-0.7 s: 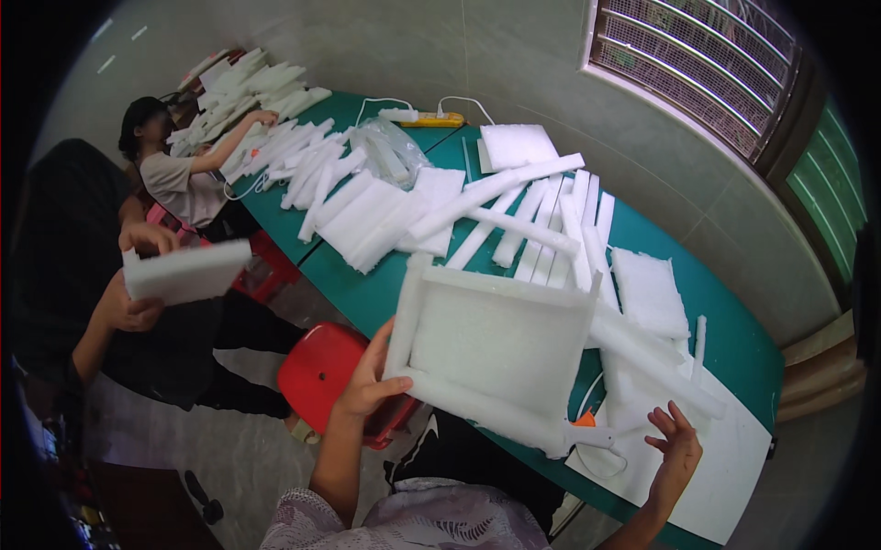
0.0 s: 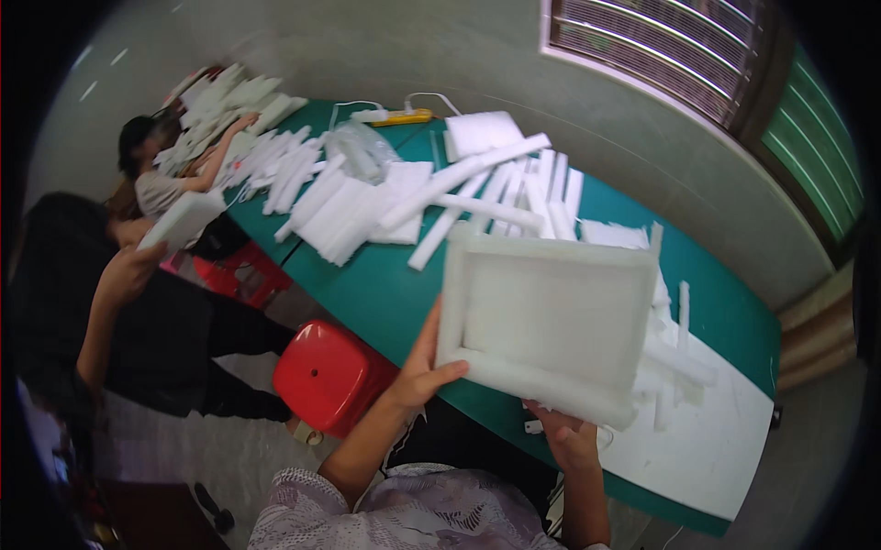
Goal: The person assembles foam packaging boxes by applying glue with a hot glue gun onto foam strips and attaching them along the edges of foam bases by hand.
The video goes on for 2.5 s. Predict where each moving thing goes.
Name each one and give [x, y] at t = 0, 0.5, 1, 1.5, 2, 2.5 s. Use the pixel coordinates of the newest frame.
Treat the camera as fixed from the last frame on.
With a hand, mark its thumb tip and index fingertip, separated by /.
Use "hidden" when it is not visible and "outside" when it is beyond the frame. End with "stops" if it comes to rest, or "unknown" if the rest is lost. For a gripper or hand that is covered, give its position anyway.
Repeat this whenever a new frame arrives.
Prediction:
white foam box: [548, 323] [659, 364] outside hidden hidden hidden
left hand: [465, 366]/[447, 293] [447, 362]/[444, 304] [486, 320]/[482, 298] [471, 334]/[474, 315] [407, 323]/[406, 301] [313, 248]/[307, 246]
right hand: [552, 428]/[559, 368] [648, 450]/[653, 417] outside unknown

